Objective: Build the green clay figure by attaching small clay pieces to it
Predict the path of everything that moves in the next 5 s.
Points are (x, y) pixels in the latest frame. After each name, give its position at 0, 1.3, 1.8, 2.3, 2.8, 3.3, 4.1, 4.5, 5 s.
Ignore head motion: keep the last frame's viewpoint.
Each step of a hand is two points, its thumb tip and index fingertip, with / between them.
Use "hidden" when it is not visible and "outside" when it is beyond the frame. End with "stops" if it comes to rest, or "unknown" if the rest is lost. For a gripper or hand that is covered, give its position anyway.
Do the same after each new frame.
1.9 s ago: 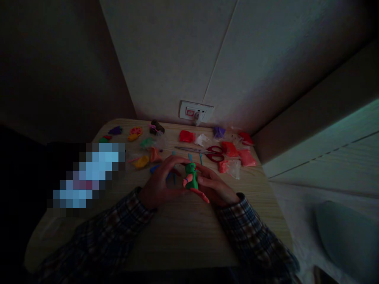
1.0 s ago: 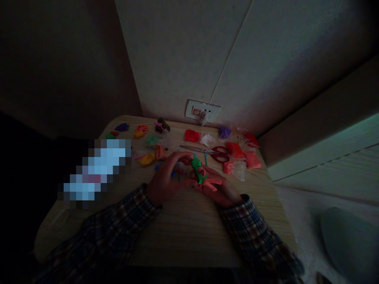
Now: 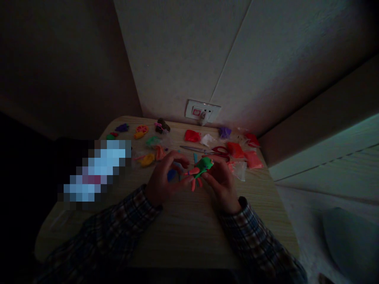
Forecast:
left hand: (193, 177)/(188, 165) (189, 172)/(189, 172) (191, 172)/(191, 169) (190, 171)/(189, 170) (188, 169)/(188, 168) (187, 168)/(188, 167) (187, 169)/(189, 167) stops

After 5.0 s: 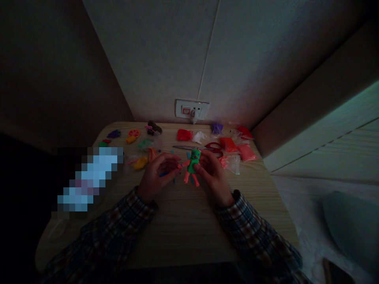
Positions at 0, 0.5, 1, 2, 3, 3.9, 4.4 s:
left hand: (181, 170)/(179, 162) (183, 171)/(181, 162) (182, 170)/(180, 162) (182, 169)/(180, 164) (182, 171)/(180, 170) stops

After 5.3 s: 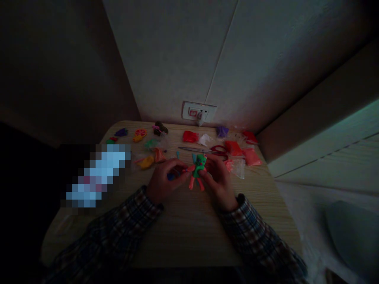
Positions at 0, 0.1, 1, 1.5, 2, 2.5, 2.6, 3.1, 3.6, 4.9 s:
green clay figure with orange limbs: (198, 170) (198, 169) (191, 176) (189, 177) (190, 177) (190, 177) (189, 177) (191, 179) (189, 180) (187, 180)
left hand: (190, 173)/(189, 172) (190, 172)/(189, 172) (189, 171)/(193, 160) (187, 167)/(186, 154) (187, 169)/(186, 157) (186, 172)/(184, 154) (186, 172)/(184, 154) (187, 175)/(186, 156) (184, 179)/(186, 156) (184, 179)/(185, 153)
right hand: (198, 172)/(202, 158) (197, 172)/(201, 158) (192, 177)/(193, 160) (190, 177)/(192, 160) (191, 178)/(193, 160) (193, 175)/(192, 160) (193, 176)/(192, 160) (193, 177)/(192, 160) (192, 179)/(190, 162) (190, 180)/(188, 164)

